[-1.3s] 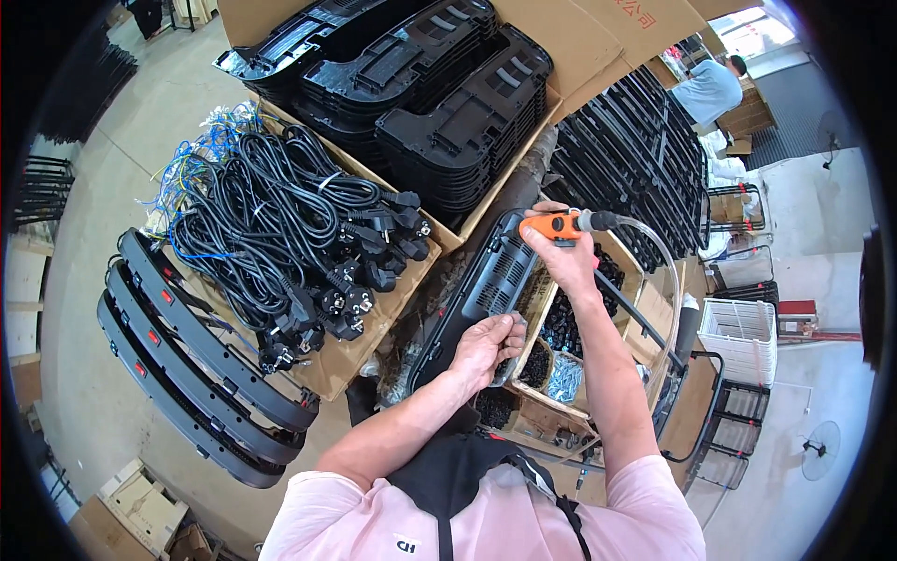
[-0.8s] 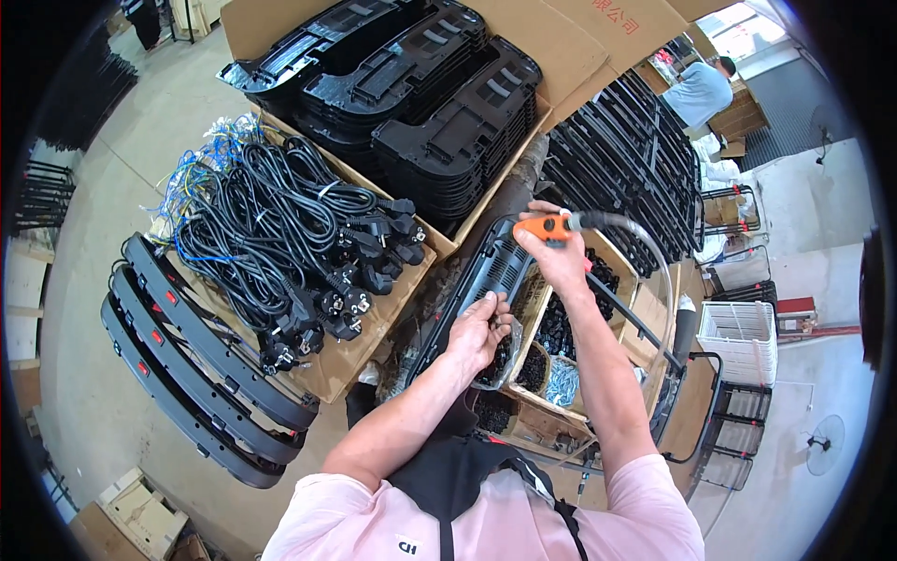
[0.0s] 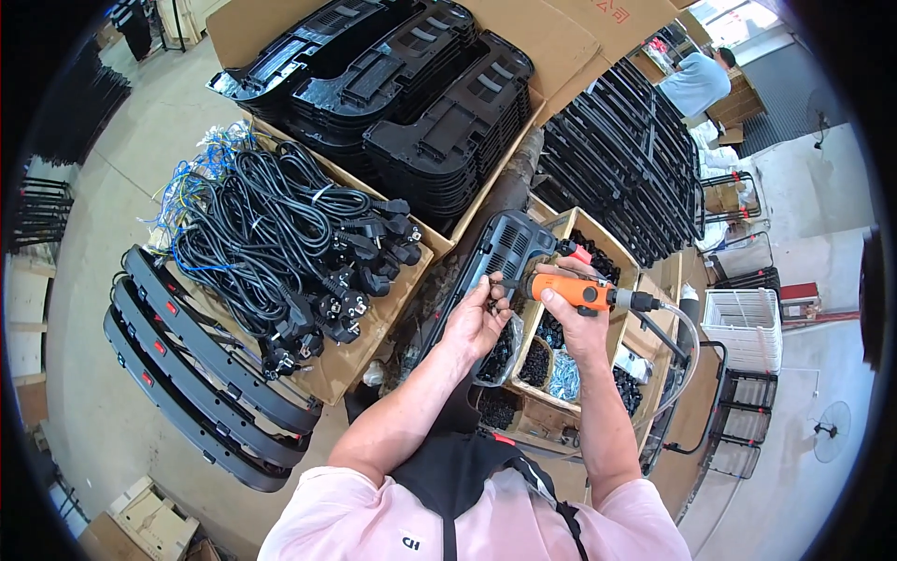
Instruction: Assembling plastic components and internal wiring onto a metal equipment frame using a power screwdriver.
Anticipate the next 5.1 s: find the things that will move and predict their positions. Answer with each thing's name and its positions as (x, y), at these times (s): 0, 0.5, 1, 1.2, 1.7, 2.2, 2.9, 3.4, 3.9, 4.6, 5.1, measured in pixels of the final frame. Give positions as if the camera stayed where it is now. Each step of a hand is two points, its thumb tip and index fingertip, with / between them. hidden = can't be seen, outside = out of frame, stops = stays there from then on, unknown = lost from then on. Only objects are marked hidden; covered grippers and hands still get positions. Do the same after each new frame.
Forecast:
orange power screwdriver: (572, 292) (550, 262) (535, 244) (537, 240) (569, 360) (568, 374) (510, 358) (492, 355) (524, 387) (512, 392) (487, 384)
left hand: (481, 278)/(498, 279) (507, 316)/(519, 324) (502, 336)/(513, 338) (497, 339)/(508, 341) (466, 327)/(479, 328) (471, 339)/(484, 340) (454, 382)/(468, 375) (446, 375)/(461, 373) (431, 361)/(447, 363) (437, 363)/(451, 358) (445, 367)/(459, 361)
right hand: (546, 293)/(561, 262) (524, 263)/(542, 237) (506, 249)/(516, 234) (509, 250)/(520, 227) (543, 360)/(557, 325) (542, 376)/(557, 341) (485, 361)/(497, 324) (467, 359)/(471, 333) (497, 392)/(509, 350) (487, 395)/(501, 357) (464, 387)/(473, 353)

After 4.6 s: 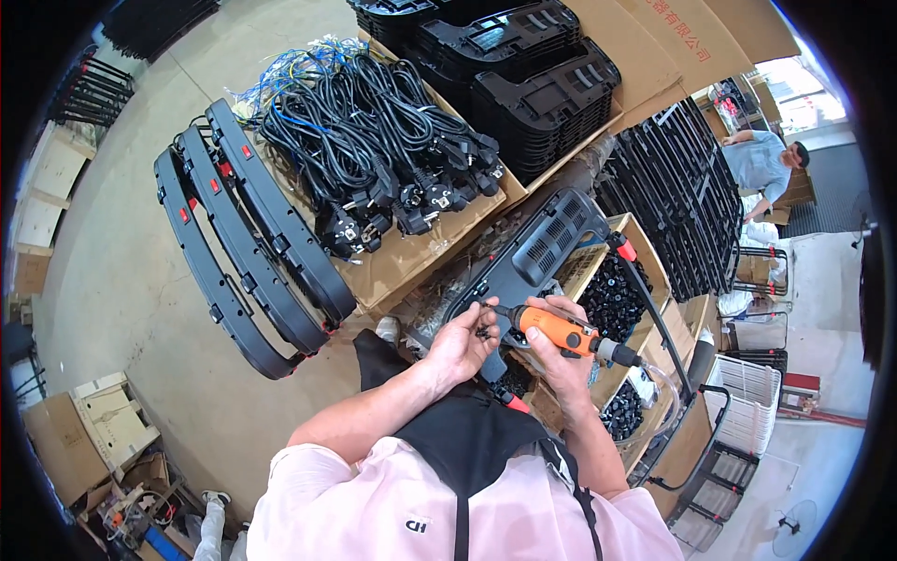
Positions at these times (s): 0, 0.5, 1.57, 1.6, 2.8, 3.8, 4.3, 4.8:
orange power screwdriver: (558, 331) (534, 317) (614, 502) (606, 510) (542, 416) stops
black metal frame with vented plastic console: (521, 269) (521, 269) (521, 269) (521, 269) (493, 253) (502, 246) (518, 239) hidden
left hand: (477, 303)/(492, 303) (483, 311)/(498, 308) (583, 305)/(585, 322) (587, 308)/(586, 320) (530, 402)/(497, 393) (513, 378)/(509, 388) (508, 405)/(510, 400) (258, 493)/(272, 467)
right hand: (530, 332)/(550, 300) (508, 320)/(524, 291) (590, 503)/(600, 496) (582, 511)/(592, 504) (509, 431)/(499, 429) (643, 276)/(639, 286) (734, 309)/(728, 312) (802, 516)/(809, 468)

